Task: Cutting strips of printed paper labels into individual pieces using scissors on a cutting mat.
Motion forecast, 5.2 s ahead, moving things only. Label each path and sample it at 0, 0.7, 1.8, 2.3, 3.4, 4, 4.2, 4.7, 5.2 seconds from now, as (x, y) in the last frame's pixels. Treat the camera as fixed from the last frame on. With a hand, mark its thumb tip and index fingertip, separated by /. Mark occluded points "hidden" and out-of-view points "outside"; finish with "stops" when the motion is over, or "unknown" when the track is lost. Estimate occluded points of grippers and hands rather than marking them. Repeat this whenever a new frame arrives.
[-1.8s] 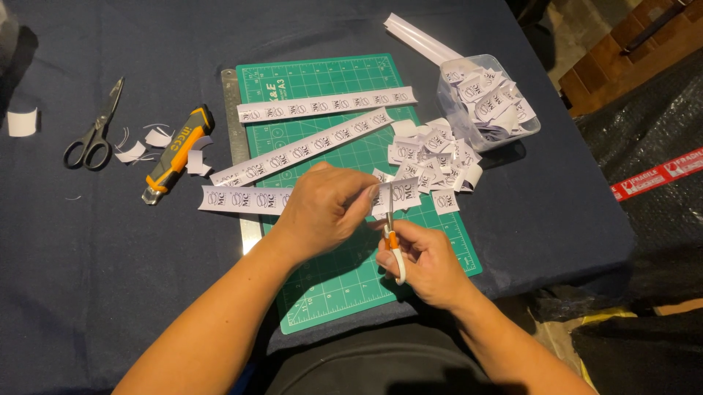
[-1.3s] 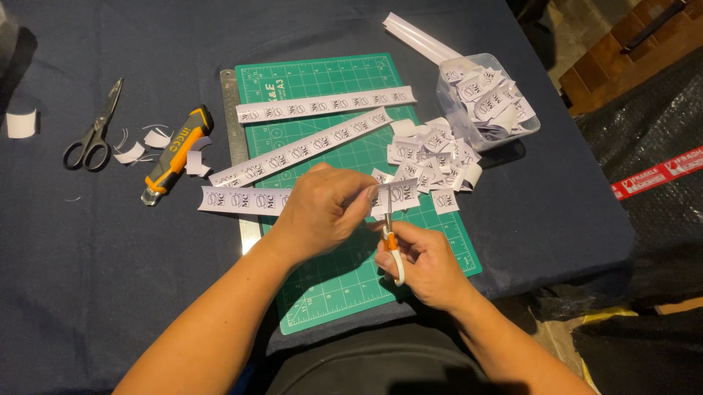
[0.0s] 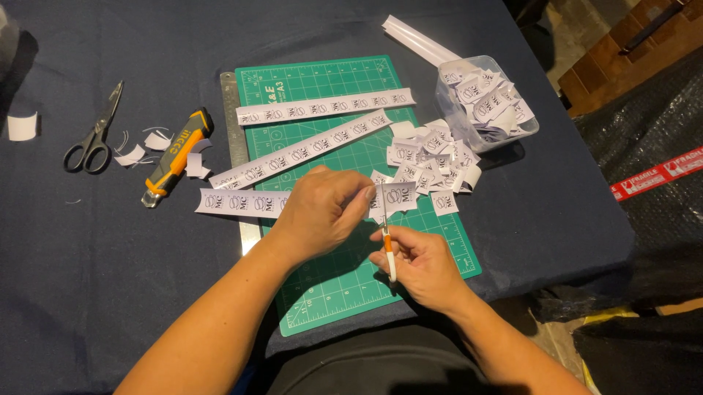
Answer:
orange and white scissors: (388, 238) (409, 215) (388, 237) (389, 238) (388, 239) (414, 206) (437, 191) (395, 243) (391, 241)
printed paper label strip: (305, 203) (289, 204) (314, 205) (317, 206) (316, 206) (307, 210) (332, 204) (332, 209) (333, 211)
left hand: (370, 188)/(376, 195) (372, 190)/(376, 198) (370, 190)/(358, 205) (369, 188)/(364, 207) (369, 186)/(370, 203) (378, 201)/(372, 213) (367, 192)/(359, 203) (369, 191)/(363, 201) (372, 194)/(372, 199)
right hand: (374, 257)/(374, 238) (386, 232)/(388, 216) (374, 256)/(369, 234) (374, 256)/(369, 235) (373, 256)/(375, 241) (385, 216)/(394, 197) (410, 197)/(420, 179) (380, 262)/(378, 239) (376, 259)/(372, 240)

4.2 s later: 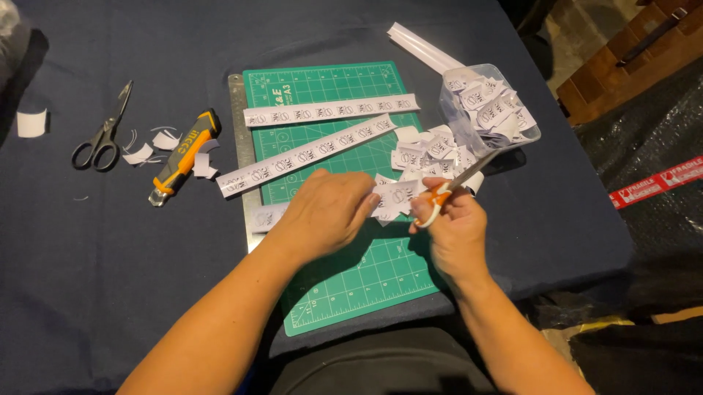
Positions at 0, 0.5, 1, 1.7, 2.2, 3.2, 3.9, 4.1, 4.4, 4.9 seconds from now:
orange and white scissors: (442, 195) (399, 246) (396, 244) (395, 244) (394, 244) (441, 194) (398, 245) stops
printed paper label strip: (338, 206) (339, 211) (340, 212) (341, 211) (341, 211) (348, 203) (384, 207) stops
left hand: (374, 195)/(365, 206) (376, 194)/(370, 203) (379, 196)/(378, 202) (378, 196)/(379, 203) (378, 196)/(381, 201) (377, 194)/(368, 200) (380, 198)/(377, 204) stops
right hand: (415, 201)/(425, 183) (384, 265)/(382, 242) (380, 261)/(376, 243) (379, 261)/(379, 244) (380, 261)/(381, 247) (413, 201)/(424, 182) (383, 263)/(379, 242) stops

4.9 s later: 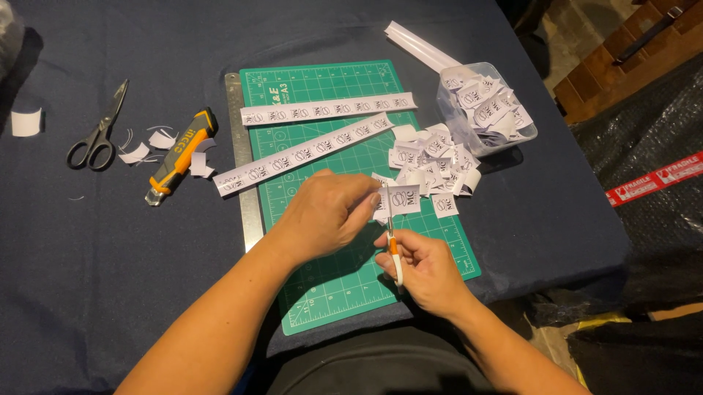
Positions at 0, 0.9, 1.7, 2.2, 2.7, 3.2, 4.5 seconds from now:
orange and white scissors: (393, 241) (402, 233) (412, 246) (396, 245) (395, 244) (395, 244) (424, 228)
right hand: (378, 258)/(377, 244) (383, 248)/(383, 237) (396, 261)/(391, 241) (382, 261)/(378, 242) (379, 260)/(379, 246) (380, 261)/(381, 248) (404, 240)/(401, 231)

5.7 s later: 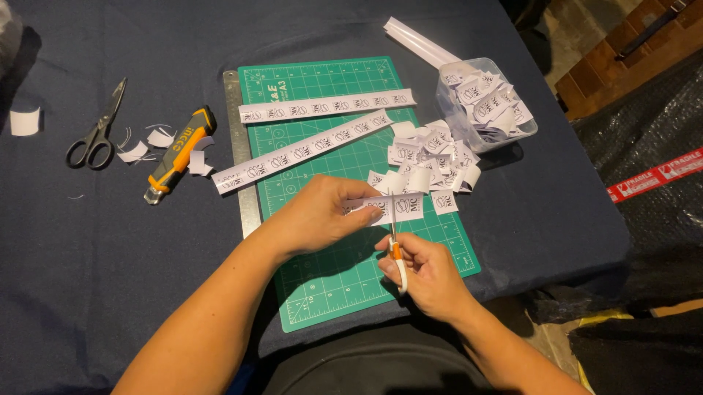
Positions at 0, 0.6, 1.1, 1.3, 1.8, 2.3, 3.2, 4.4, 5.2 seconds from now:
orange and white scissors: (395, 247) (395, 247) (403, 241) (420, 215) (422, 223) (394, 233) (392, 232) (391, 233) (460, 218)
printed paper label strip: (380, 208) (380, 209) (370, 211) (374, 217) (382, 184) (389, 194) (387, 191) (373, 193) hidden
left hand: (372, 213)/(382, 205) (372, 214)/(383, 207) (374, 215)/(383, 209) (379, 224)/(385, 219) (365, 186)/(370, 195) (377, 198)/(385, 208) (377, 200)/(385, 208) (372, 197)/(380, 205) (399, 191)/(393, 171)
right hand: (380, 263)/(378, 249) (380, 263)/(381, 252) (383, 255)/(383, 243) (393, 226)/(398, 208) (405, 235)/(399, 217) (379, 248)/(376, 229) (375, 244)/(372, 233) (376, 248)/(377, 239) (442, 227)/(438, 221)

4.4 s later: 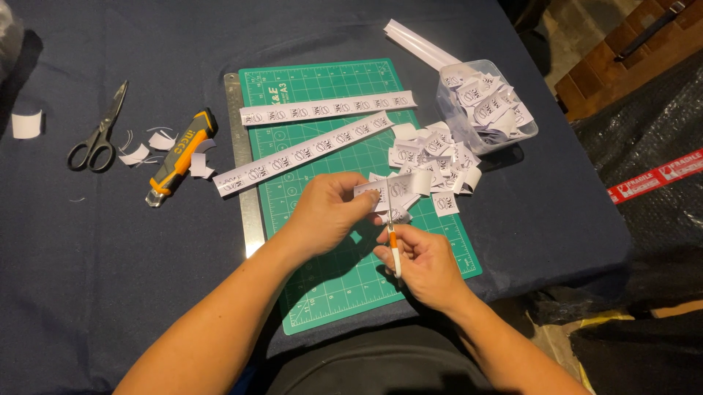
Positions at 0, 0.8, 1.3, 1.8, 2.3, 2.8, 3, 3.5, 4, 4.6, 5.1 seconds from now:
orange and white scissors: (392, 235) (461, 220) (476, 221) (470, 218) (464, 217) (420, 245) (413, 247) (396, 240) (394, 239) stops
printed paper label strip: (302, 153) (302, 153) (314, 150) (324, 164) (335, 169) (309, 177) (306, 175) (313, 186) (316, 185) (322, 188) (323, 187)
left hand: (374, 199)/(381, 207) (400, 193)/(395, 173) (341, 135)/(328, 123) (334, 154)/(330, 153) (360, 161)/(358, 164) (376, 170)/(353, 175) (364, 164)/(346, 182) (373, 180)/(367, 188) (369, 175)/(362, 187) (379, 183)/(374, 191) (380, 182)/(377, 191)
right hand: (377, 250)/(378, 240) (443, 228)/(440, 223) (460, 228)/(451, 223) (452, 226)/(448, 214) (445, 230)/(444, 211) (406, 263)/(400, 243) (397, 271)/(391, 247) (383, 261)/(377, 244) (379, 258)/(377, 237) (378, 252)/(376, 233) (379, 252)/(375, 232)

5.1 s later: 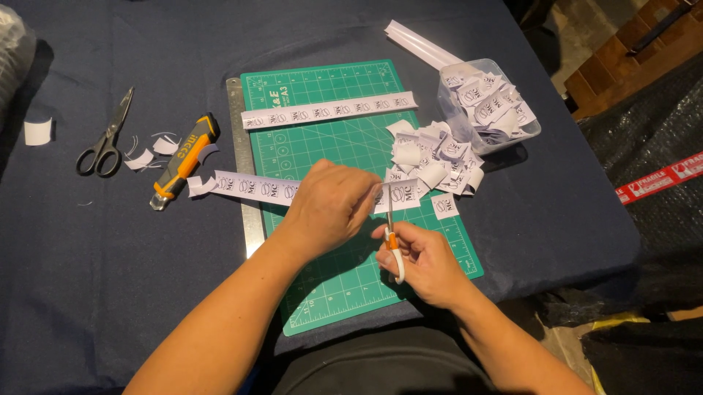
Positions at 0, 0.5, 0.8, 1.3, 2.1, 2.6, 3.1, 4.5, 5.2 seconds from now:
orange and white scissors: (391, 237) (391, 237) (391, 236) (391, 236) (416, 211) (435, 200) (396, 238) stops
printed paper label strip: (315, 193) (315, 194) (316, 195) (316, 195) (302, 197) (322, 198) (325, 200) stops
left hand: (377, 186)/(374, 194) (376, 186)/(370, 197) (377, 186)/(372, 197) (377, 186)/(375, 194) (384, 193)/(375, 201) (368, 186)/(360, 197) (373, 188)/(360, 203) (380, 190)/(373, 204) (379, 190)/(372, 201)
right hand: (378, 256)/(375, 235) (377, 255)/(374, 237) (376, 254)/(375, 238) (378, 252)/(378, 239) (388, 225)/(392, 210) (414, 211)/(416, 197) (382, 256)/(379, 237) (381, 256)/(379, 239) (380, 256)/(381, 243)

